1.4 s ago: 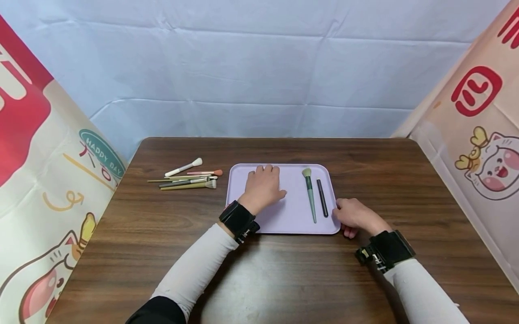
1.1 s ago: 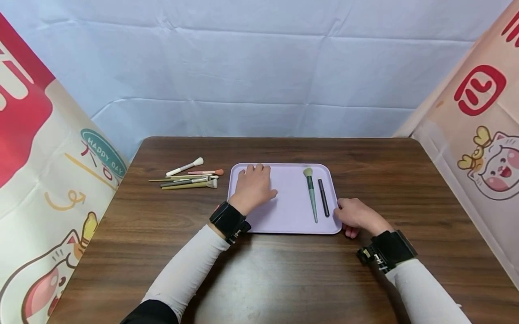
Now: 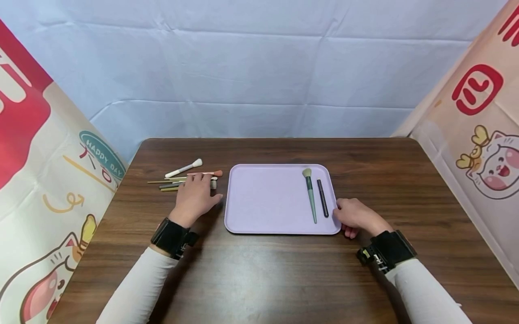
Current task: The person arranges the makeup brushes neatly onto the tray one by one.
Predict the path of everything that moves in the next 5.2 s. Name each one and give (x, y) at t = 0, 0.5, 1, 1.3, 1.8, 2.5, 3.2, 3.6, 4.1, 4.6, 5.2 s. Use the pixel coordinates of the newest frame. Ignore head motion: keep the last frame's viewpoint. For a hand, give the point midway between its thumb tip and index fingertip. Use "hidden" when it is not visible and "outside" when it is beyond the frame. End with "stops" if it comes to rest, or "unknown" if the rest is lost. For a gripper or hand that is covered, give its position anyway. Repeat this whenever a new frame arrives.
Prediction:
olive-gold makeup brush: (171, 189) (171, 189) (171, 189) (171, 189) (200, 187) (202, 193) (207, 194) (209, 193) (218, 194) (228, 194) (240, 199)
left hand: (223, 186) (210, 188) (206, 191) (206, 189) (203, 188) (204, 195) (206, 198) (210, 196) (216, 197) (224, 195) (239, 196)

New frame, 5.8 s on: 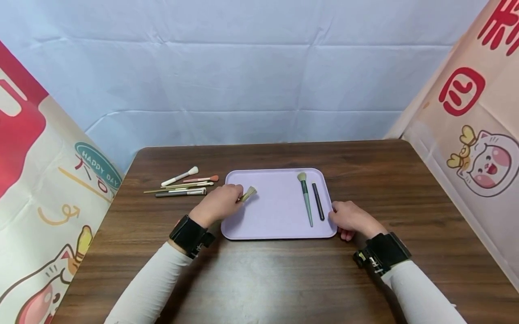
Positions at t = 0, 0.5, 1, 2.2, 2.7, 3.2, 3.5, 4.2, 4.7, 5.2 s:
olive-gold makeup brush: (238, 202) (250, 206) (263, 206) (287, 201) (291, 200) stops
left hand: (246, 202) (261, 200) (275, 195) (297, 193) (299, 193) (301, 194) (301, 194) (300, 195) (297, 187) (293, 183)

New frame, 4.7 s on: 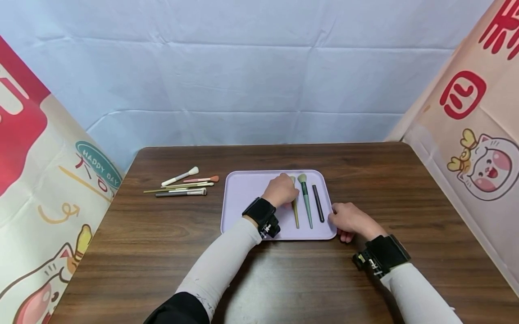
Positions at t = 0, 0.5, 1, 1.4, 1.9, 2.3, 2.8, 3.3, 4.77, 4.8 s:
left hand: (297, 189) (293, 184) (277, 186) (258, 188) (228, 192) (211, 193) (195, 194) (192, 195) (195, 189) (195, 188)

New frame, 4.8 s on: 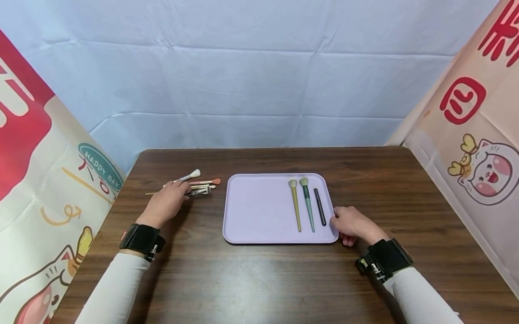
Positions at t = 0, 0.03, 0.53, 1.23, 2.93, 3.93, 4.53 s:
black and silver makeup brush: (188, 194) (189, 195) (200, 192) (218, 201) (265, 203) (280, 204) (286, 205)
left hand: (197, 191) (197, 190) (205, 195) (229, 197) (272, 199) (286, 203) (289, 204)

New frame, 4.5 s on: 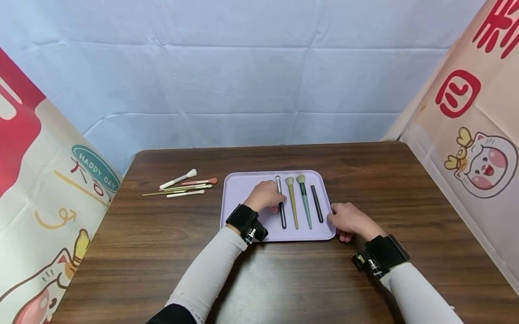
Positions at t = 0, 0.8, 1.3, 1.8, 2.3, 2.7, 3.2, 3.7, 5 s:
left hand: (286, 202) (288, 205) (287, 204) (287, 204) (287, 201) (281, 194) (264, 190) (240, 192) (201, 197)

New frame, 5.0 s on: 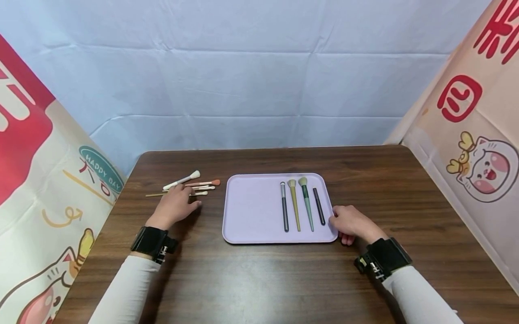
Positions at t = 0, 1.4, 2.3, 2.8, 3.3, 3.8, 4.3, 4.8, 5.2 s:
small slim white makeup brush: (194, 194) (194, 197) (206, 199) (220, 206) (238, 205) (254, 205) (264, 204) (271, 204) (274, 206)
left hand: (204, 198) (202, 192) (213, 201) (228, 202) (245, 201) (260, 201) (270, 199) (275, 198) (278, 200)

